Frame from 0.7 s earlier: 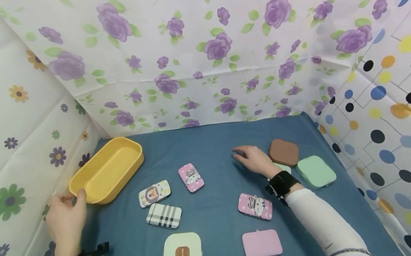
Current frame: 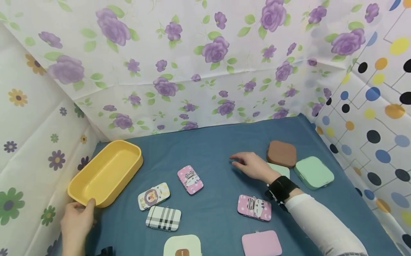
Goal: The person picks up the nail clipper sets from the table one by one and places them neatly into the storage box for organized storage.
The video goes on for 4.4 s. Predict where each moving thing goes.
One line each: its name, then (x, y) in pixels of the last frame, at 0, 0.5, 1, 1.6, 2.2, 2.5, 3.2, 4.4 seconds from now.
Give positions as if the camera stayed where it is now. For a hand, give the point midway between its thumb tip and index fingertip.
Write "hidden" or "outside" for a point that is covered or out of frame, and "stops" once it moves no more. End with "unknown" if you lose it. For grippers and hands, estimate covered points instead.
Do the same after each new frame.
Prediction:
yellow plastic storage box: (106, 173) (115, 169) (128, 161) (146, 155) (168, 149) (177, 148) (199, 144) (220, 149)
left hand: (87, 200) (92, 193) (108, 183) (125, 174) (145, 165) (150, 157) (168, 149) (189, 153)
right hand: (228, 160) (228, 160) (226, 162) (223, 162) (220, 163) (220, 164) (225, 163) (237, 165)

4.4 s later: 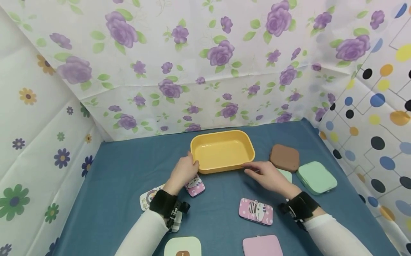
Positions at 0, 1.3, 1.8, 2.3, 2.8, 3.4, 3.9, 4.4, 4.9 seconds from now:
mint green square nail clipper case: (317, 177) (317, 177) (314, 177) (313, 178) (314, 179) (316, 181) (316, 181) (308, 170) (280, 163)
right hand: (239, 168) (282, 156) (310, 166) (310, 167) (311, 170) (316, 170) (316, 171) (302, 162) (276, 153)

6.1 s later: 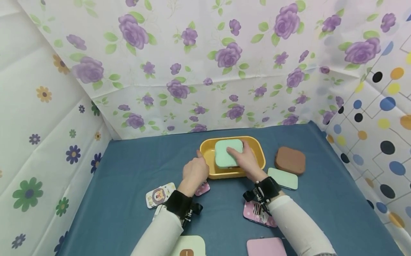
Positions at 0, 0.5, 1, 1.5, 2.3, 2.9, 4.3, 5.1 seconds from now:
mint green square nail clipper case: (229, 153) (225, 155) (220, 157) (216, 158) (216, 160) stops
right hand: (229, 143) (226, 144) (221, 148) (219, 149) (218, 151) (219, 152) (223, 144) (231, 140)

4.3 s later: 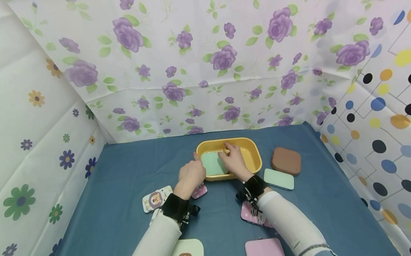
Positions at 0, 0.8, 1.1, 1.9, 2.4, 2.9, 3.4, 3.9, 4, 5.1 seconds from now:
brown square nail clipper case: (286, 161) (286, 161) (286, 161) (286, 161) (285, 161) (285, 161) (285, 160) (285, 160) (285, 160) (297, 166)
right hand: (219, 146) (227, 142) (243, 138) (282, 145) (278, 154) (277, 155) (276, 155) (276, 156) (276, 156) (293, 157)

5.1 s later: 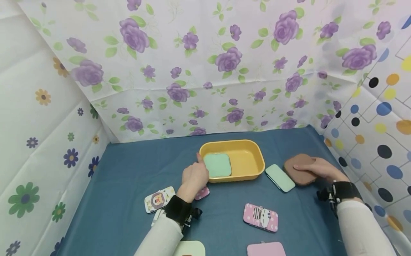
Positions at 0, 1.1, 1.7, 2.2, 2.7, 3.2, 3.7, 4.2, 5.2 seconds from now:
brown square nail clipper case: (301, 169) (274, 157) (257, 155) (249, 155) (245, 159) (242, 160) stops
right hand: (296, 160) (271, 149) (257, 144) (249, 144) (242, 147) (239, 148) (241, 150) (240, 153) (256, 147)

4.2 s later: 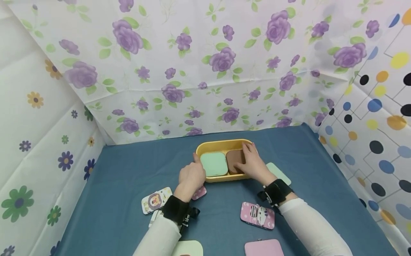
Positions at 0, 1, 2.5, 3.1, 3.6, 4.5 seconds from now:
left hand: (196, 159) (196, 159) (197, 158) (198, 158) (202, 190) (194, 243)
right hand: (236, 152) (252, 145) (255, 164) stops

